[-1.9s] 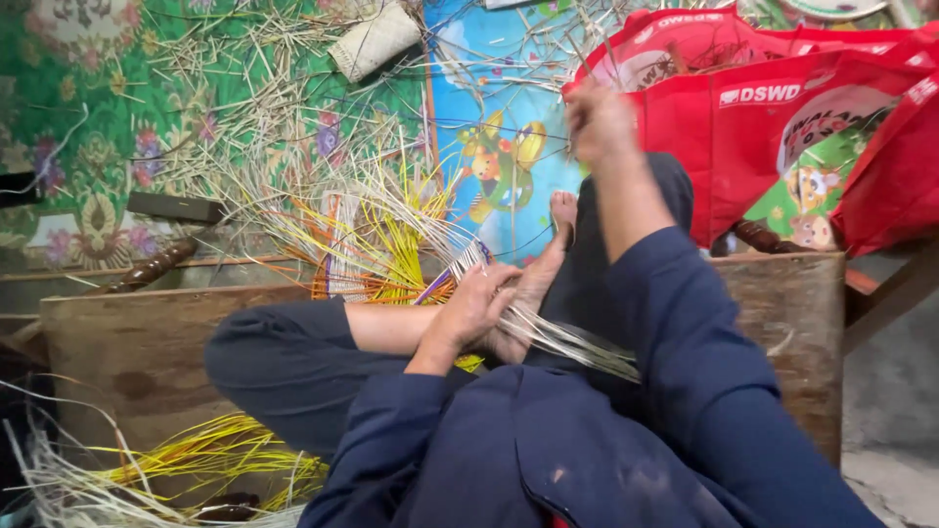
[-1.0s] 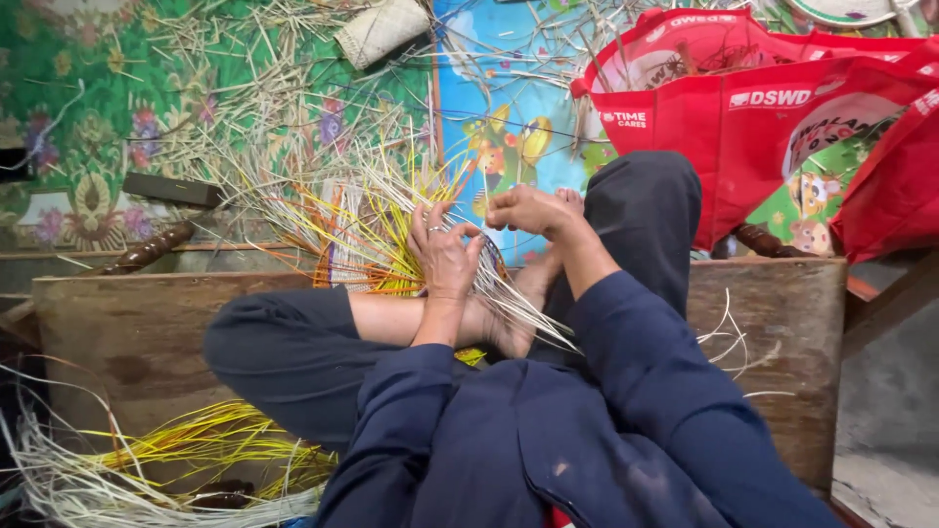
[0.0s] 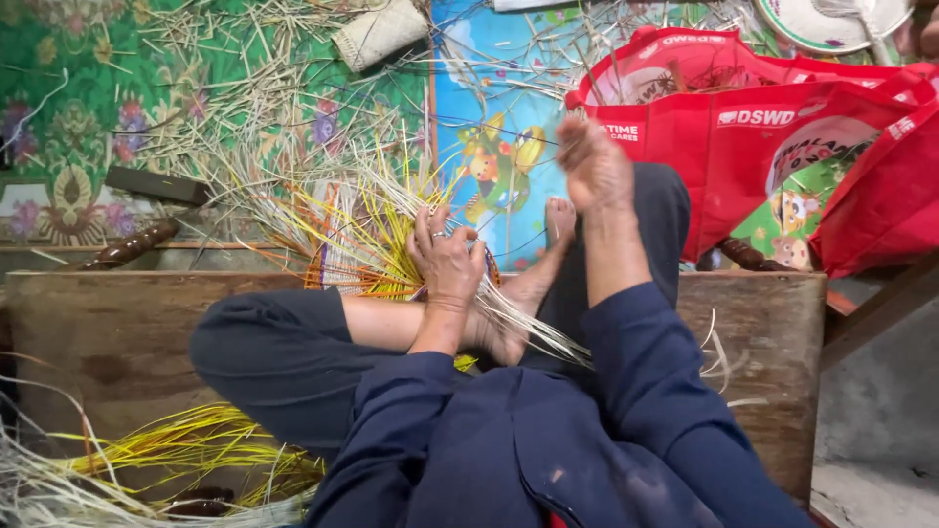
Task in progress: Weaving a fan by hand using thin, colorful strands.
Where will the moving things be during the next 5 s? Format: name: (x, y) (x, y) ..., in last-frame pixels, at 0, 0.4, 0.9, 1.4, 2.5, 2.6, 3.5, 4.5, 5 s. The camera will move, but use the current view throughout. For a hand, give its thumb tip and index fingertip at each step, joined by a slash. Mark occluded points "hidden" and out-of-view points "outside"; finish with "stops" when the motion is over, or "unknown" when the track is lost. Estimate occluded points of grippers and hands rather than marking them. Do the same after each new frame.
left hand: (478, 245)/(470, 242) (467, 234)/(456, 231) (466, 239)/(458, 233) (463, 236)/(446, 224) (446, 246)/(425, 239) (435, 258)/(427, 265) (423, 267)/(432, 262) (186, 400)/(192, 393) (433, 252)/(426, 247)
right hand: (574, 123)/(565, 126) (433, 223)/(435, 229) (508, 178)/(503, 184) (428, 237)/(426, 238) (438, 233)/(429, 222) (467, 209)/(469, 210) (471, 233)/(473, 236) (471, 233)/(469, 232) (471, 249)/(462, 224)

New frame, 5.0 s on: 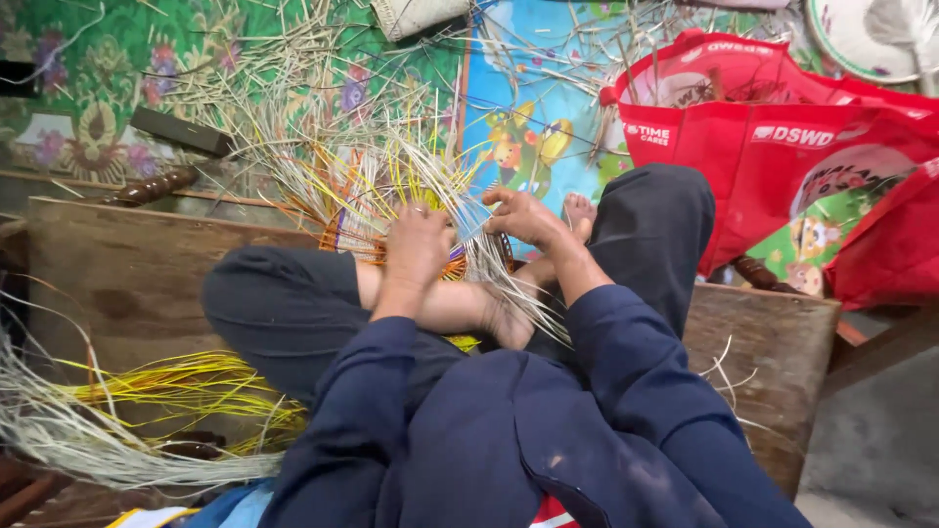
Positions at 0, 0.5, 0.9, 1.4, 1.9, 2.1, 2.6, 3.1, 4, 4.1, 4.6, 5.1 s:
left hand: (452, 230)/(445, 224) (463, 239)/(460, 237) (458, 240)/(456, 233) (461, 237)/(455, 234) (451, 231)/(445, 231) (460, 245)/(457, 231) (454, 239)/(456, 234) (459, 242)/(458, 238) (466, 236)/(460, 232) (459, 237)/(460, 235) (467, 236)/(460, 234) (465, 237)/(455, 229)
right hand: (490, 231)/(483, 206) (476, 202)/(461, 202) (480, 241)/(476, 226) (461, 232)/(478, 229) (471, 247)/(475, 243) (476, 246)/(477, 241) (468, 236)/(479, 231) (464, 225)/(477, 223) (470, 224)/(479, 221) (475, 227)/(485, 225) (472, 230)/(489, 228) (468, 235)/(466, 228)

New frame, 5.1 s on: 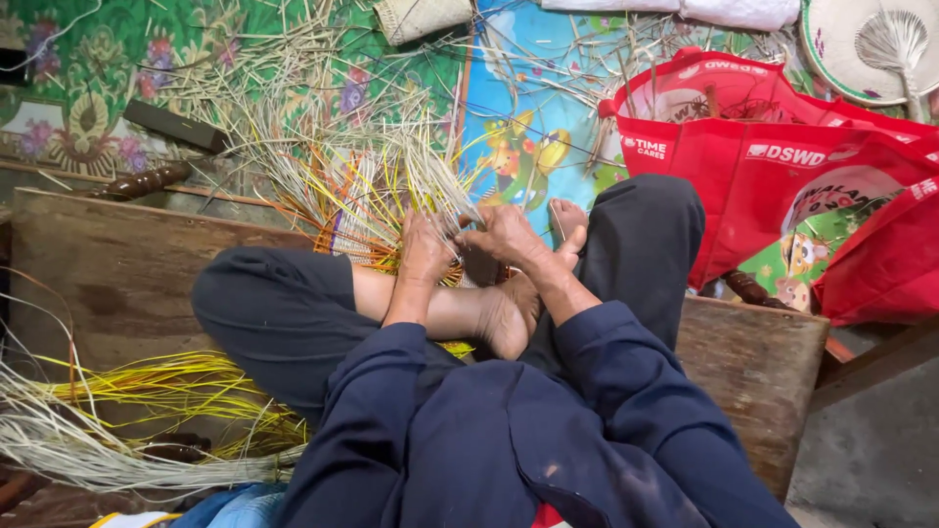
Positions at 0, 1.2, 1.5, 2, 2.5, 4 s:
right hand: (463, 239)/(461, 233) (472, 254)/(477, 240) (477, 247)/(477, 237) (466, 220)/(473, 219) (466, 224)/(474, 222) (479, 242)/(487, 234)

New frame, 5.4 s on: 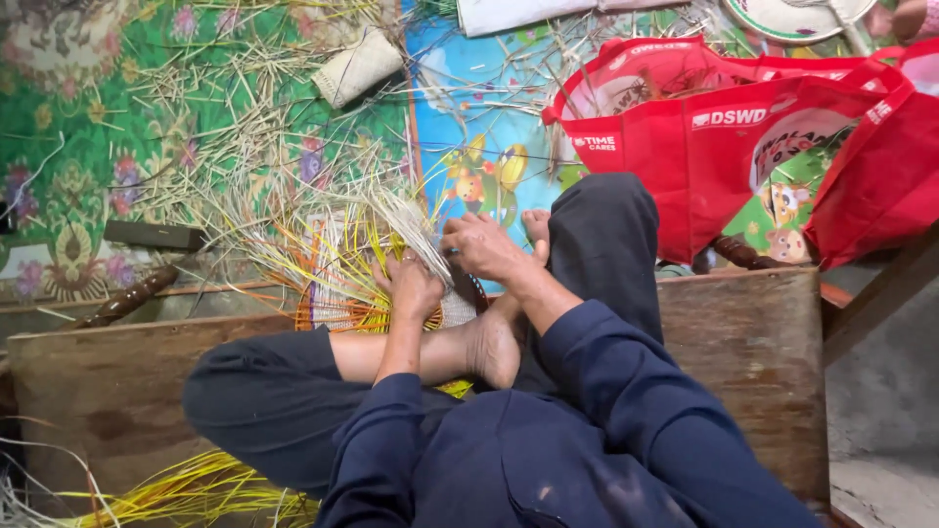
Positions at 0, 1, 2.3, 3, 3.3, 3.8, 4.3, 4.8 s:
left hand: (433, 282)/(427, 259) (441, 269)/(422, 260) (431, 271)/(420, 263) (437, 274)/(421, 257) (425, 273)/(419, 259) (418, 252)/(402, 222) (354, 197)/(315, 197) (332, 176)/(300, 176)
right hand: (446, 263)/(449, 261) (451, 263)/(455, 258) (446, 257)/(445, 256) (437, 240)/(441, 244) (454, 248)/(448, 245) (408, 257)/(412, 257) (529, 295)/(518, 322) (565, 358)/(576, 359)

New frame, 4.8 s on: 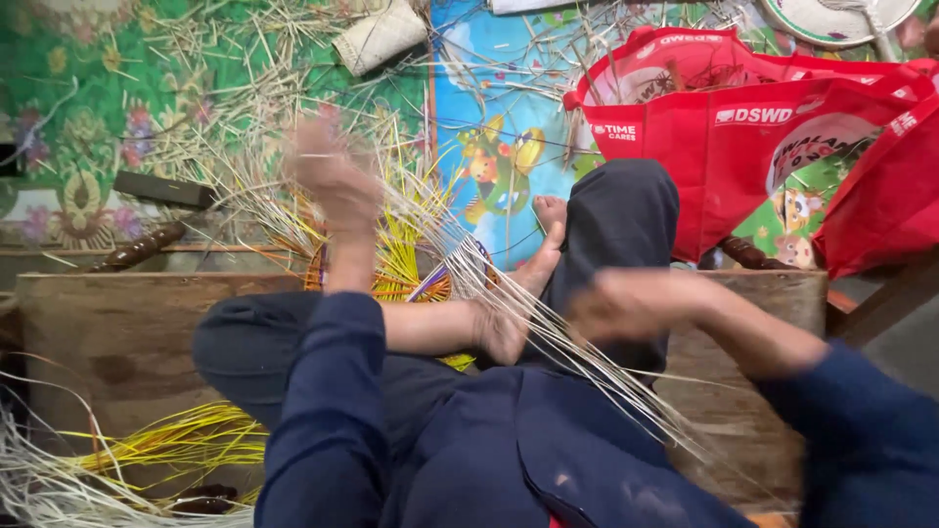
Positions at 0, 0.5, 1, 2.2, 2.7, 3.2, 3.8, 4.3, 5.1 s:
left hand: (351, 142)/(318, 138) (438, 215)/(427, 214) (463, 233)/(461, 221) (473, 245)/(461, 236) (445, 231)/(439, 232) (470, 245)/(461, 241) (460, 230)/(440, 226) (444, 233)/(438, 231) (450, 232)/(446, 233)
right hand: (572, 339)/(582, 342) (460, 227)/(458, 226) (472, 191)/(470, 181) (463, 228)/(462, 234) (453, 216)/(462, 224) (534, 131)/(531, 134) (402, 247)/(400, 251) (458, 218)/(461, 219) (450, 202)/(452, 217)

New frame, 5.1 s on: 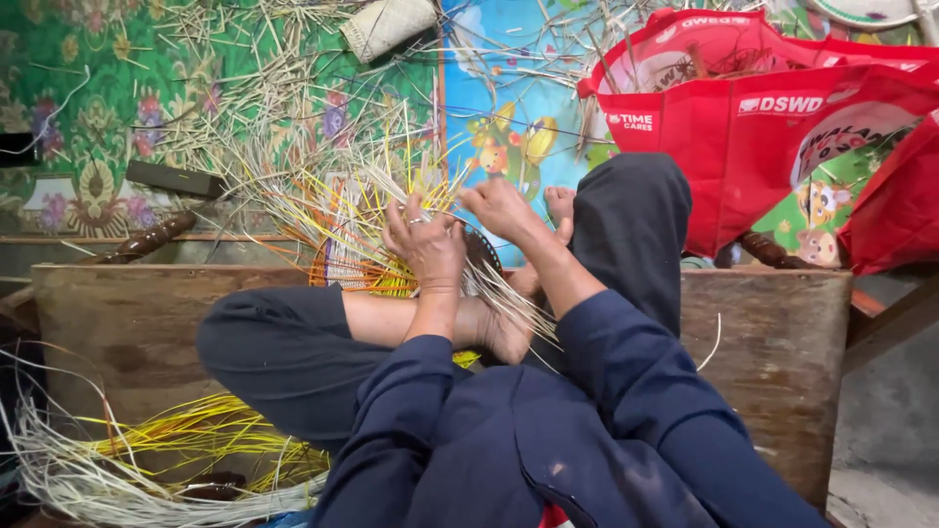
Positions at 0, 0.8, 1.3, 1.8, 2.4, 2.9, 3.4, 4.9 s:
left hand: (456, 226)/(452, 227) (467, 231)/(458, 232) (434, 258)/(433, 262) (438, 264)/(442, 258) (440, 242)/(437, 243) (442, 248)/(432, 230) (459, 244)/(458, 252) (409, 262)/(409, 267)
right hand: (457, 196)/(459, 211) (470, 184)/(460, 195) (471, 218)/(473, 223) (480, 225)/(476, 229) (463, 222)/(456, 214) (473, 200)/(481, 186) (429, 255)/(430, 237) (468, 226)/(469, 229)

